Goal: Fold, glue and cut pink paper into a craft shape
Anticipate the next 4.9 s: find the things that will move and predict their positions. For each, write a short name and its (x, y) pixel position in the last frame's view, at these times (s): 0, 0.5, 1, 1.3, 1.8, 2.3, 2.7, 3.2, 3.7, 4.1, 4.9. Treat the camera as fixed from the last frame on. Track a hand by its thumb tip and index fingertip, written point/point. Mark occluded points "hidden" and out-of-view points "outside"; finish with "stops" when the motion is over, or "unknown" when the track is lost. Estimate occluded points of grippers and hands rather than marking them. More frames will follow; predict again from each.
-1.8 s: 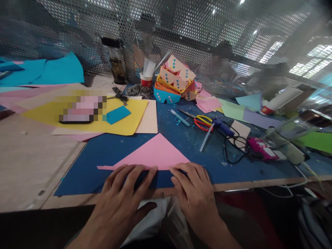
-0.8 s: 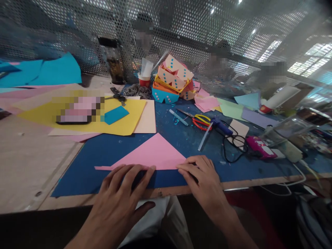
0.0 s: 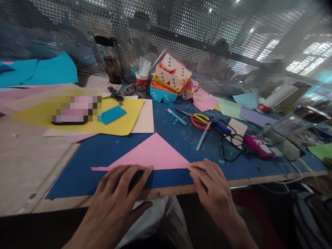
left hand: (149, 195)/(151, 167) (146, 197)/(149, 168) (133, 198)/(136, 171) (129, 197)/(129, 167) (123, 200)/(124, 170) (128, 196)/(127, 170) (133, 174)/(142, 167) (139, 166)/(143, 168) (141, 162)/(142, 163) (142, 163)/(141, 165) (139, 167)/(141, 168)
right hand: (196, 174)/(188, 168) (198, 175)/(192, 168) (199, 176)/(192, 169) (198, 175)/(192, 168) (198, 175)/(193, 168) (168, 173)/(165, 170) (165, 170)/(163, 169) (165, 170)/(165, 171) (165, 164)/(170, 167) (165, 164)/(170, 167) (166, 171)/(168, 172)

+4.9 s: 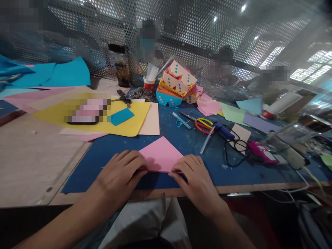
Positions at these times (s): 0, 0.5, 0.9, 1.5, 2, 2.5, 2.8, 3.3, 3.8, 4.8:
left hand: (145, 168)/(147, 168) (143, 174)/(148, 173) (147, 169)/(152, 169) (143, 174)/(152, 170) (144, 172)/(147, 173) (138, 169)/(138, 171) (136, 164)/(139, 168) (136, 164)/(130, 165) (132, 160)/(129, 161) (114, 166)/(129, 166)
right hand: (171, 172)/(173, 174) (172, 176)/(171, 177) (172, 174)/(171, 173) (173, 174)/(172, 175) (172, 173)/(172, 175) (174, 170)/(176, 172) (174, 169)/(180, 172) (177, 167)/(182, 171) (182, 166)/(183, 169) (186, 167)/(184, 168)

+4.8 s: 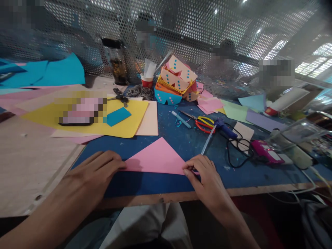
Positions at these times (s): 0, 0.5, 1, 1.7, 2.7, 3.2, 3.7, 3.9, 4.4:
left hand: (109, 170)/(126, 169) (129, 193)/(135, 168) (145, 220)/(147, 171) (152, 204)/(151, 171) (151, 197)/(151, 173) (140, 165)/(141, 169) (140, 163)/(141, 166) (134, 174)/(150, 166) (156, 194)/(154, 171)
right hand: (187, 169)/(184, 170) (187, 169)/(184, 171) (187, 169)/(184, 170) (192, 169)/(187, 169) (171, 172)/(170, 172) (171, 169)/(173, 171) (172, 165)/(178, 167) (172, 165)/(178, 168) (162, 177)/(156, 167)

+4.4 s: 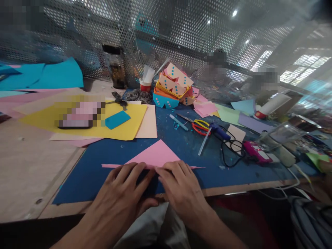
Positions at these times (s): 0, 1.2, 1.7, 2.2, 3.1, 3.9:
left hand: (157, 194)/(155, 172) (151, 201)/(151, 170) (139, 200)/(139, 169) (137, 200)/(136, 168) (135, 201)/(133, 168) (142, 196)/(140, 169)
right hand: (163, 177)/(156, 168) (189, 177)/(181, 169) (191, 178)/(184, 169) (191, 178)/(184, 169) (189, 177)/(183, 171) (143, 193)/(148, 168)

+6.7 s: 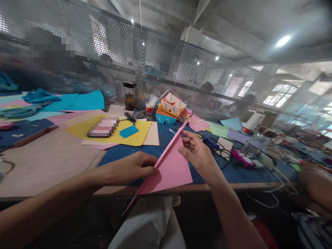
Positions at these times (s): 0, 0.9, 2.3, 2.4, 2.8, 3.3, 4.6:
pink paper triangle: (170, 168) (161, 171) (158, 165) (157, 165) (159, 163) stops
blue hot glue gun: (209, 141) (209, 141) (208, 135) (210, 133) (197, 127) (170, 137) (172, 140)
left hand: (159, 173)/(162, 179) (155, 156)/(156, 161) (149, 153)/(151, 155) (149, 152)/(151, 155) (152, 150)/(153, 153) (153, 150)/(147, 150) (151, 152)/(150, 152)
right hand: (178, 146)/(180, 132) (165, 157)/(166, 157) (209, 140)/(212, 137) (212, 137)/(214, 134) (192, 133)/(190, 135) (166, 145)/(169, 144) (168, 147)/(169, 148)

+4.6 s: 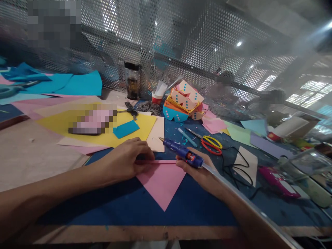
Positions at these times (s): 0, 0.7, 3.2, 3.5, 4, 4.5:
blue hot glue gun: (185, 154) (184, 159) (175, 167) (175, 166) (180, 165) (174, 167)
left hand: (152, 163)/(152, 162) (148, 157)/(148, 159) stops
right hand: (177, 162)/(179, 161) (181, 171)/(184, 172) (173, 177)/(177, 177) (173, 176)/(179, 177) (179, 174)/(189, 177) (172, 177)/(181, 178)

